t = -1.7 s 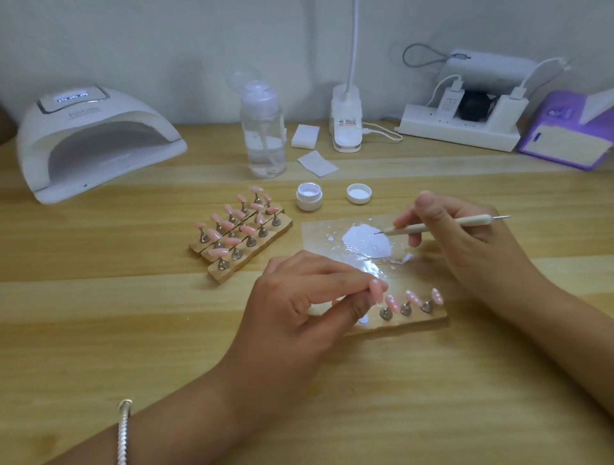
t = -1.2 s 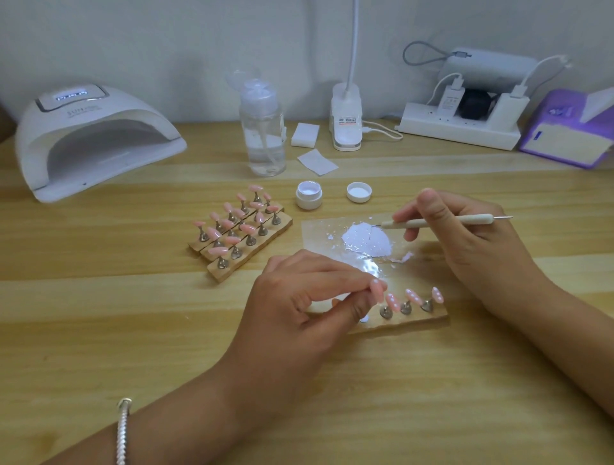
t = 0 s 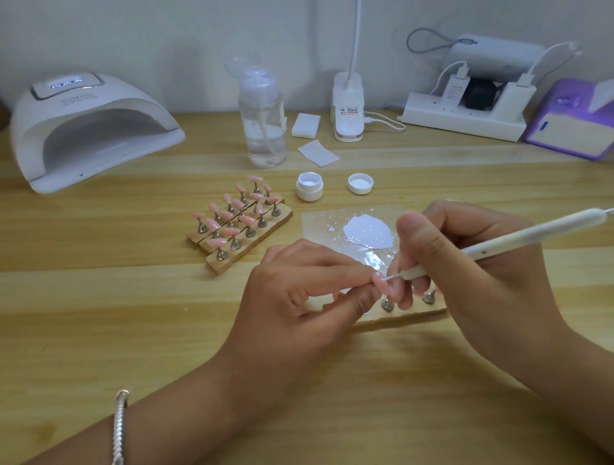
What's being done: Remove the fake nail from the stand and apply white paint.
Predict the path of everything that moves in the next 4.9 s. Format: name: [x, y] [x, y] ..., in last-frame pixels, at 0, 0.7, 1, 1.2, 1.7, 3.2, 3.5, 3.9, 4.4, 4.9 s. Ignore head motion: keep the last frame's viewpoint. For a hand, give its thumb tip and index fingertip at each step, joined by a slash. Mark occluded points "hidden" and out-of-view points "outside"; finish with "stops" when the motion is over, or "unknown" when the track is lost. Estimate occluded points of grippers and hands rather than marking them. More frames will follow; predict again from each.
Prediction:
white dotting tool: [497, 245] [495, 244] [495, 244] [501, 238] [471, 205] [510, 250] [506, 253] [503, 254] stops
right hand: [404, 211]/[412, 267] [409, 206]/[418, 269] [408, 204]/[416, 265] [419, 195]/[421, 261] [465, 149]/[404, 202] [406, 218]/[418, 262] [405, 219]/[417, 270] [402, 221]/[411, 271] stops

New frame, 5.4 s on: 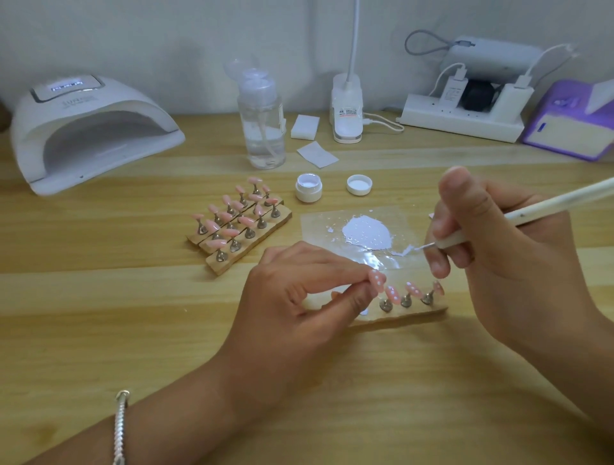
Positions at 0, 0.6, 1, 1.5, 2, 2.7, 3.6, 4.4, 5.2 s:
white dotting tool: [518, 217] [461, 214] [439, 221] [440, 221] [442, 215] [438, 215] [436, 215] [497, 205] [486, 258]
pink fake nail on metal holder: [376, 281] [366, 279] [369, 297] [365, 300] [364, 300] stops
pink fake nail on metal holder: hidden hidden [342, 302] [342, 302] [342, 302] [340, 302] [344, 301] [351, 280] [362, 282]
left hand: [378, 284]/[383, 279] [372, 290]/[377, 288] [373, 305]/[376, 307] [372, 305]/[372, 310] [369, 305]/[362, 304] [351, 316]/[346, 313] [337, 301]/[347, 305] [359, 280]/[367, 278] [367, 284]/[372, 286]
right hand: [458, 170]/[447, 240] [423, 192]/[417, 218] [418, 194]/[400, 219] [421, 193]/[399, 222] [410, 219]/[402, 216] [405, 214]/[403, 224] [406, 212]/[401, 222] [426, 198]/[429, 202] [401, 220]/[400, 271]

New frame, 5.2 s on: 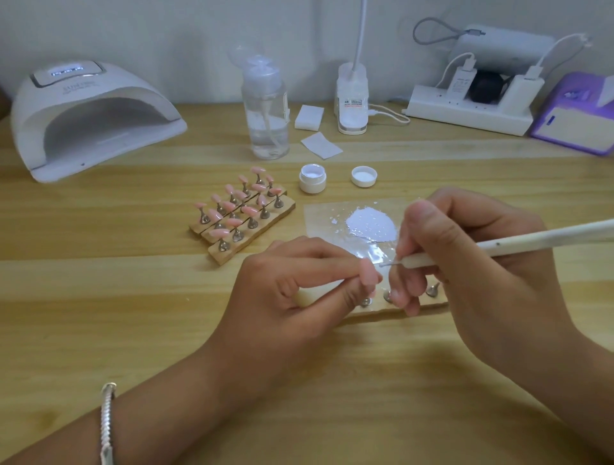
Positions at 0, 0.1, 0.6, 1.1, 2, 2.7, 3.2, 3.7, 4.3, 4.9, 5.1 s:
white dotting tool: [499, 246] [497, 250] [491, 258] [494, 259] [496, 256] [526, 189] [448, 207] [442, 211] [448, 208] stops
left hand: [373, 274]/[378, 276] [370, 278]/[378, 280] [372, 281]/[381, 281] [373, 280]/[383, 284] [373, 281]/[383, 288] [372, 274]/[377, 277] [372, 272]/[375, 274] [372, 269]/[375, 274] [372, 269]/[372, 276] [374, 269]/[374, 263] [372, 269]/[372, 266]
right hand: [411, 208]/[409, 259] [408, 211]/[412, 265] [393, 215]/[409, 270] [393, 215]/[408, 272] [400, 221]/[405, 274] [464, 150]/[463, 194] [428, 180]/[402, 212] [421, 185]/[396, 213] [427, 183]/[402, 211] stops

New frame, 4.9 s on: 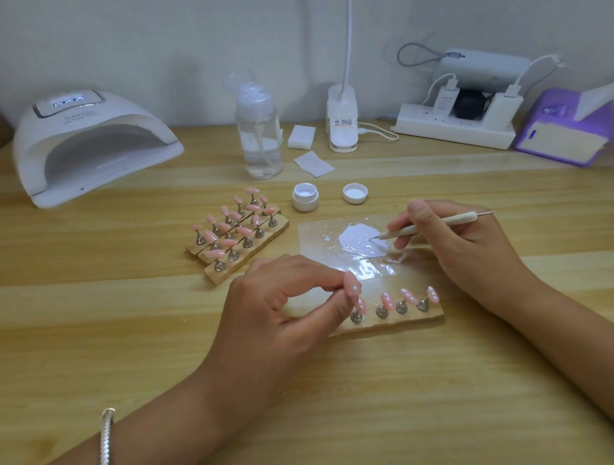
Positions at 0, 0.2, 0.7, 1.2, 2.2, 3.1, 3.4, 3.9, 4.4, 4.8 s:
white dotting tool: [432, 225] [434, 224] [440, 220] [493, 251] [475, 271] [475, 269] [474, 270] [474, 269] [475, 267] [495, 215]
pink fake nail on metal holder: [352, 286] [352, 285] [354, 289] [357, 293] [363, 298] stops
left hand: [362, 287]/[362, 281] [361, 288]/[360, 284] [364, 291]/[366, 282] [364, 293]/[370, 292] stops
right hand: [412, 199]/[390, 228] [416, 197]/[392, 225] [423, 192]/[394, 218] [404, 215]/[401, 252] [379, 237]/[388, 287] [373, 239]/[385, 288] [374, 240]/[383, 287] [369, 240]/[387, 289] [379, 239]/[388, 289] [429, 174]/[436, 221]

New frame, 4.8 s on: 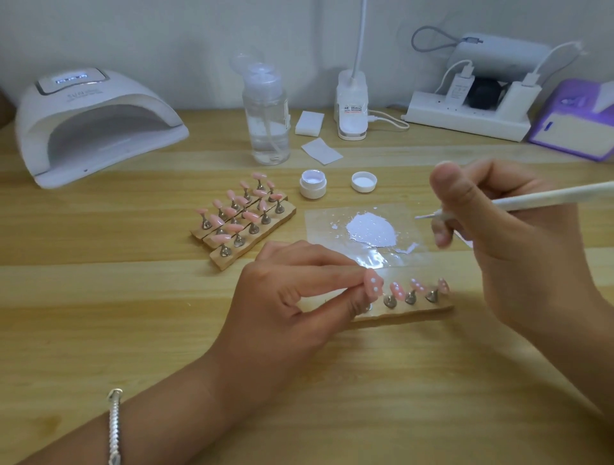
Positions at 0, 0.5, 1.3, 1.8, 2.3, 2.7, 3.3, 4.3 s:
white dotting tool: [518, 202] [446, 215] [443, 219] [466, 198] [508, 234] [500, 243] [495, 250] [490, 251]
right hand: [449, 158]/[454, 209] [418, 192]/[402, 221] [415, 197]/[398, 220] [438, 167]/[411, 183] [408, 208]/[411, 238] [406, 209]/[412, 265] [396, 213]/[400, 264] [387, 225]/[391, 267]

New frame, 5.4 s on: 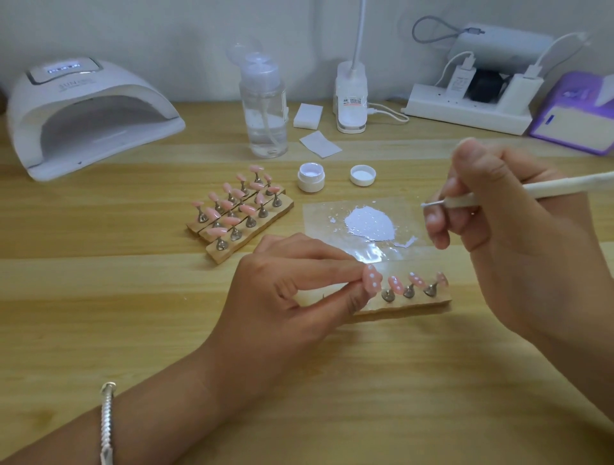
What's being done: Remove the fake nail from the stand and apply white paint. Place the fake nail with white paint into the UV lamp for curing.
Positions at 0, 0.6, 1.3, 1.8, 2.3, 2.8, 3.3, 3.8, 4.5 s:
white dotting tool: [523, 192] [501, 207] [554, 164] [526, 151] hidden hidden hidden hidden hidden
pink fake nail on metal holder: [371, 280] [366, 277] [364, 273] [359, 268] hidden hidden hidden hidden hidden
white wipe pad: hidden [463, 212] [475, 170] [476, 154] hidden hidden hidden hidden hidden
right hand: [465, 143]/[459, 197] [454, 230]/[452, 214] [490, 165]/[492, 156] [472, 149]/[465, 143] unknown

